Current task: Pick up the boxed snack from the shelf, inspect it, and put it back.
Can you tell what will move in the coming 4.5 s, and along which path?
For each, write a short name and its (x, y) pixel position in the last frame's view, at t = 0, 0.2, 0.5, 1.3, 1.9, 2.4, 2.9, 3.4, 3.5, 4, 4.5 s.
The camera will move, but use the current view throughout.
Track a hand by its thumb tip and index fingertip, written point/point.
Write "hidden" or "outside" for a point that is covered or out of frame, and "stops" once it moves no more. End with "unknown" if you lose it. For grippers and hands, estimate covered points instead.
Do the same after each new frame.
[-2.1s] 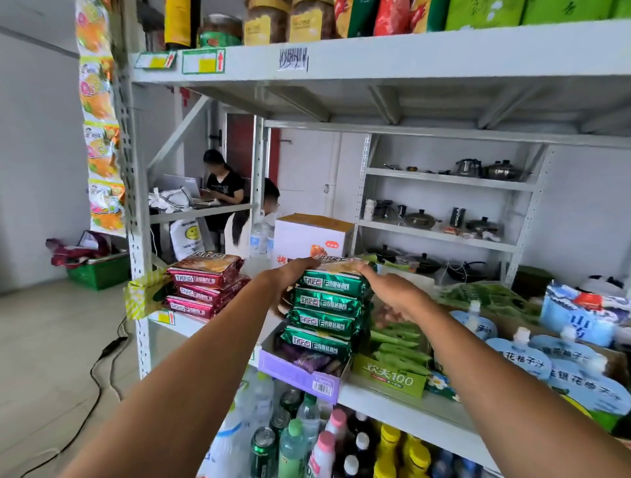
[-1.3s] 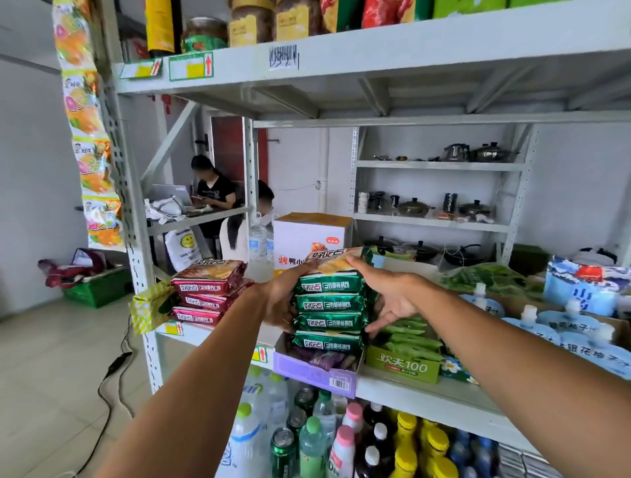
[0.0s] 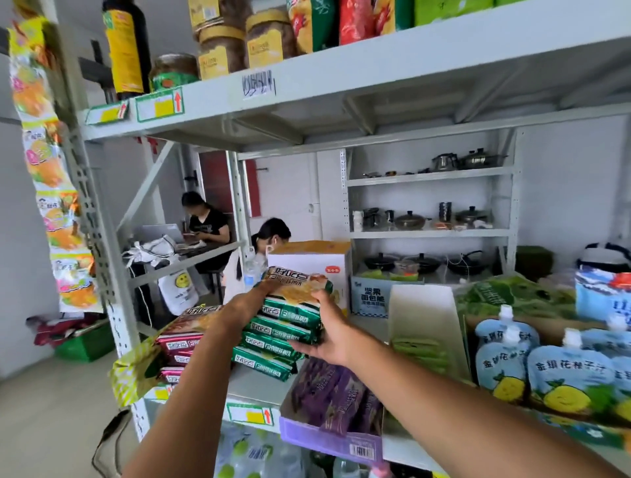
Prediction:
stack of green biscuit packs: (283, 327) (283, 338) (286, 343) (277, 352) stops
red biscuit pack: (189, 325) (189, 325) (189, 325) (189, 325) (199, 324) (207, 317) (160, 265) (233, 265) (246, 268) (311, 244) (331, 269)
red biscuit pack: (185, 352) (185, 352) (185, 352) (185, 352) (211, 343) (210, 343) (139, 301) (186, 309) (155, 272) (161, 318) (101, 295)
left hand: (282, 273)/(274, 303) (284, 293)/(284, 320) (284, 297)/(283, 322) (179, 317)/(162, 356) (202, 328)/(167, 358) (221, 320)/(185, 324) (180, 282)/(133, 282) (157, 274)/(188, 270) (183, 286)/(191, 273) (192, 305)/(195, 304) (174, 314)/(153, 310)
right hand: (307, 290)/(294, 314) (307, 293)/(297, 319) (308, 298)/(304, 328) (285, 284)/(279, 276) (269, 307)/(267, 311) (269, 306)/(266, 311) (261, 285)/(261, 283) (252, 295)/(260, 273) (265, 292)/(269, 270) (340, 252)/(338, 236) (350, 303)/(373, 267)

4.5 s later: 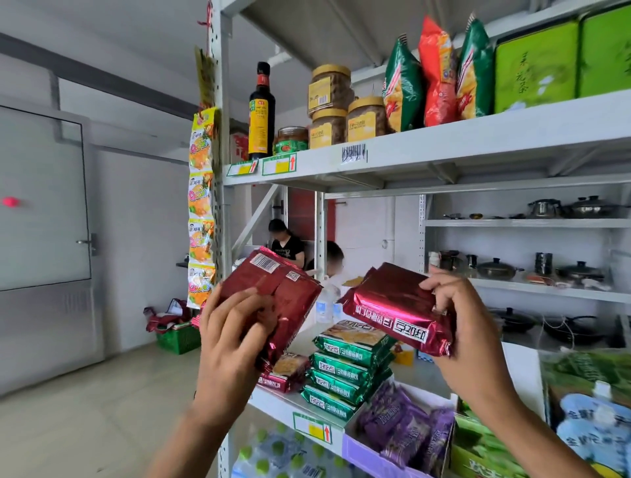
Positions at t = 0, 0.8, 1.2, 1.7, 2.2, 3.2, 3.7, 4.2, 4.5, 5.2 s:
red biscuit pack: (399, 307) (393, 289) (365, 317) (346, 329) (354, 329) (359, 321) (366, 333) (408, 335) (390, 342) (386, 350)
red biscuit pack: (270, 301) (259, 305) (309, 289) (347, 294) (355, 302) (361, 289) (376, 314) (394, 256) (397, 321) (396, 331)
red biscuit pack: (285, 372) (285, 372) (285, 372) (285, 372) (290, 367) (292, 265) (343, 272) (380, 295) (384, 281) (361, 279)
left hand: (276, 322)/(266, 317) (263, 320)/(279, 311) (295, 273)/(311, 290) (323, 264)/(327, 293) (280, 370)/(259, 354) (284, 272)/(288, 276) (341, 290)/(335, 276) (356, 294)/(343, 272) (361, 293)/(341, 266) (340, 281)/(346, 280)
right hand: (414, 341)/(438, 312) (399, 304)/(372, 304) (378, 293)/(376, 297) (361, 292)/(358, 309) (368, 302)/(368, 322) (376, 288)/(372, 309) (391, 278)/(374, 284) (402, 291)/(395, 302) (402, 292)/(396, 300) (411, 297)/(401, 296)

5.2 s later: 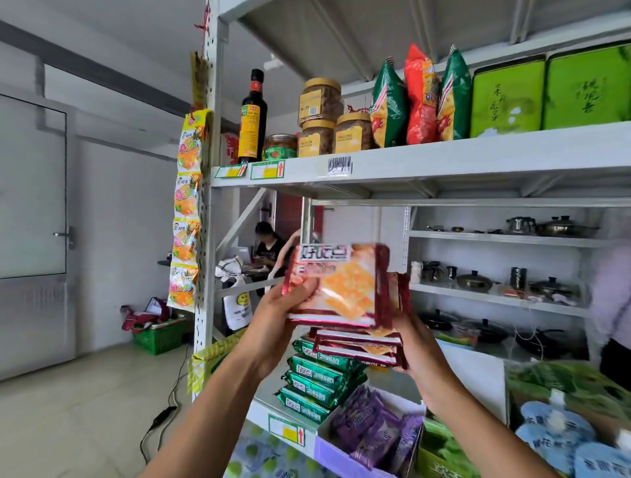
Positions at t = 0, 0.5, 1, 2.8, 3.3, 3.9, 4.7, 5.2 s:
red biscuit pack: (360, 355) (278, 364) (233, 376) (257, 383) stops
red biscuit pack: (370, 336) (278, 343) (232, 356) (261, 367) stops
red biscuit pack: (337, 285) (273, 308) (231, 329) (264, 347) stops
yellow striped biscuit pack: (213, 361) hidden hidden (210, 338) (202, 389) outside outside outside
left hand: (319, 286)/(325, 286) (262, 308)/(268, 319) (224, 328)/(223, 339) (198, 360)/(183, 353) (176, 435)/(160, 420) outside outside outside
right hand: (386, 305)/(377, 303) (309, 296)/(292, 327) (244, 330)/(247, 341) unknown

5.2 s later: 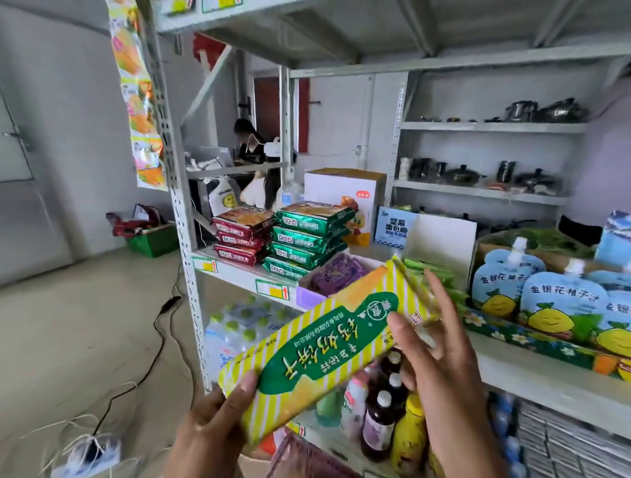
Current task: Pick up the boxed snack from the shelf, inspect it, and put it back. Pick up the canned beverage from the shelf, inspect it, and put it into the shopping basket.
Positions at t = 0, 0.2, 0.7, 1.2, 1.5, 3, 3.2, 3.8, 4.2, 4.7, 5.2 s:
yellow striped biscuit pack: (330, 345) (333, 310) (288, 279) (193, 156) (211, 184) (194, 248) stops
green beverage can: hidden hidden (301, 383) (301, 383) (301, 383) (301, 383) (301, 383) (305, 390) (307, 394) (325, 409) (327, 399)
left hand: (262, 409)/(254, 419) (346, 448)/(328, 389) (243, 316)/(252, 307) (182, 206)/(164, 206) (189, 205)/(171, 199) (245, 339)/(236, 324) (298, 403)/(301, 384) (310, 392)/(304, 365) (308, 407)/(295, 379) (334, 425)/(319, 397) (337, 416)/(332, 389)
right hand: (396, 313)/(437, 267) (342, 308)/(385, 257) (295, 284)/(313, 251) (249, 286)/(256, 257) (278, 282)/(282, 260) (392, 338)/(377, 324) (367, 382)/(359, 373) (348, 418)/(341, 417) (351, 426)/(345, 425) (334, 400)/(322, 412) (332, 398)/(324, 405)

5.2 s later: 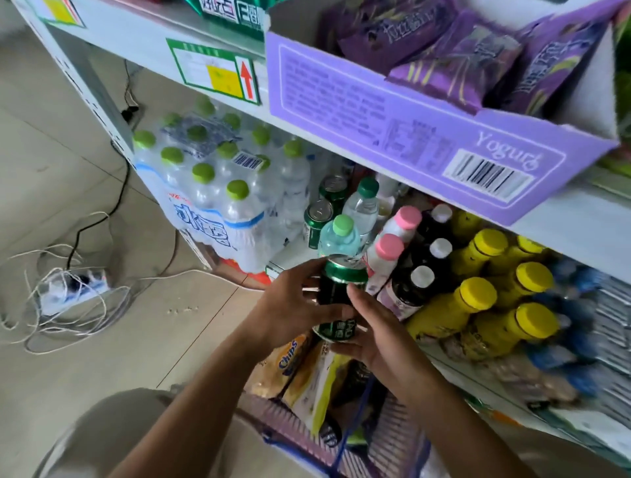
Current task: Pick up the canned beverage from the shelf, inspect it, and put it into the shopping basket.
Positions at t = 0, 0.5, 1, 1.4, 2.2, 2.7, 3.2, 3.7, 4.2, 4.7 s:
green beverage can: (340, 298) (325, 321) (341, 301) (353, 292) (348, 320) (379, 400) (385, 392) (382, 406) stops
green and white beer can: (317, 224) (317, 224) (317, 224) (317, 224) (317, 224) (317, 224) (317, 224) (317, 224) (308, 233) (308, 232)
left hand: (352, 310)/(345, 266) (325, 307)/(335, 279) (347, 345)/(336, 266) (350, 325)/(330, 265) (352, 314)/(334, 253) (336, 413)/(354, 342) (305, 408)/(312, 361) (291, 336)/(295, 306) (265, 305)/(262, 292) (258, 301)/(254, 290)
right hand: (346, 287)/(331, 285) (354, 278)/(309, 282) (376, 276)/(338, 281) (400, 277)/(365, 270) (361, 337)/(369, 290) (365, 406)/(391, 378) (387, 404)/(393, 376) (345, 361)/(348, 361) (302, 209)/(303, 201) (287, 233)/(314, 200)

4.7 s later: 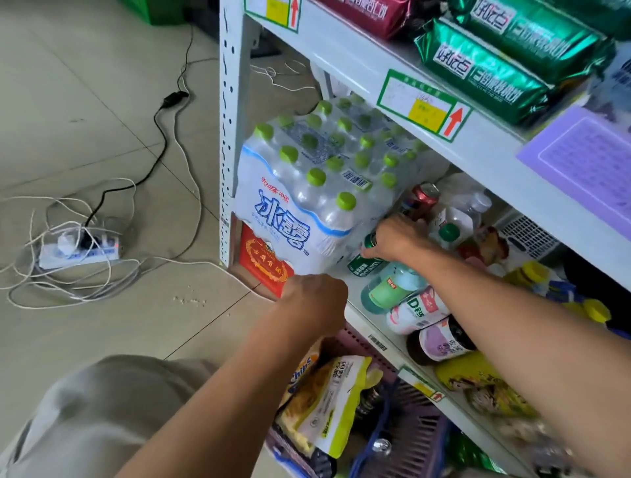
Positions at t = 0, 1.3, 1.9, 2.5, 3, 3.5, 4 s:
green and white beer can: (369, 256) (438, 329) (445, 353) (450, 371) (415, 469) (402, 417) hidden
left hand: (337, 308)/(331, 296) (462, 365)/(448, 318) (456, 321)/(470, 320) (460, 355)/(446, 393) (395, 386)/(407, 396) (398, 415)/(390, 407) (355, 336)/(338, 320)
right hand: (356, 251)/(383, 229) (490, 323)/(478, 309) (441, 339)/(418, 351) (510, 351)/(455, 344) (412, 466)/(421, 433) (415, 433)/(423, 402) (395, 357)/(384, 350)

